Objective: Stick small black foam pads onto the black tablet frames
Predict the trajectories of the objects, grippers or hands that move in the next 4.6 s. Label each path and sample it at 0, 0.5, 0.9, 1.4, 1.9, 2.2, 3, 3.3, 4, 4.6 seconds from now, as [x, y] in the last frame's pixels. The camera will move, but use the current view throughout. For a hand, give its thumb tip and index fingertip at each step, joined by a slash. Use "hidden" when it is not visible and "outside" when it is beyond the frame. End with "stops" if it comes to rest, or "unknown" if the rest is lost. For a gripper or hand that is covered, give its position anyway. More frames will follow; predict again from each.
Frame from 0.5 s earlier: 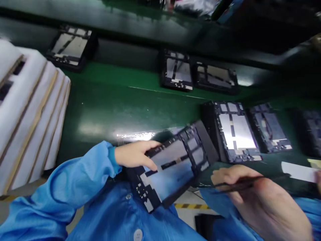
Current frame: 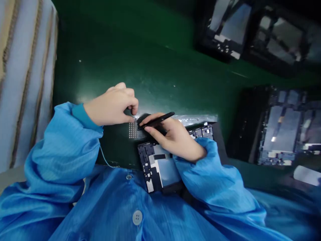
black tweezers: [157, 120] [157, 119] [193, 150] [186, 151] [157, 119] [175, 120] [181, 129] [158, 121] [216, 139] [165, 122]
left hand: [132, 120]/[132, 115] [139, 122]/[133, 116] [135, 122]/[133, 116] [139, 114]/[132, 114] [137, 121]/[134, 113] [147, 117]/[133, 113] [134, 121]/[129, 115] [134, 122]/[131, 115] [140, 116]/[127, 113] [135, 120]/[128, 114]
right hand: [144, 125]/[141, 123] [144, 123]/[140, 121] [180, 147]/[180, 145] [165, 146]/[166, 141] [143, 126]/[140, 124] [157, 128]/[155, 127] [156, 136]/[154, 131] [144, 128]/[140, 126] [202, 136]/[205, 135] [153, 130]/[149, 127]

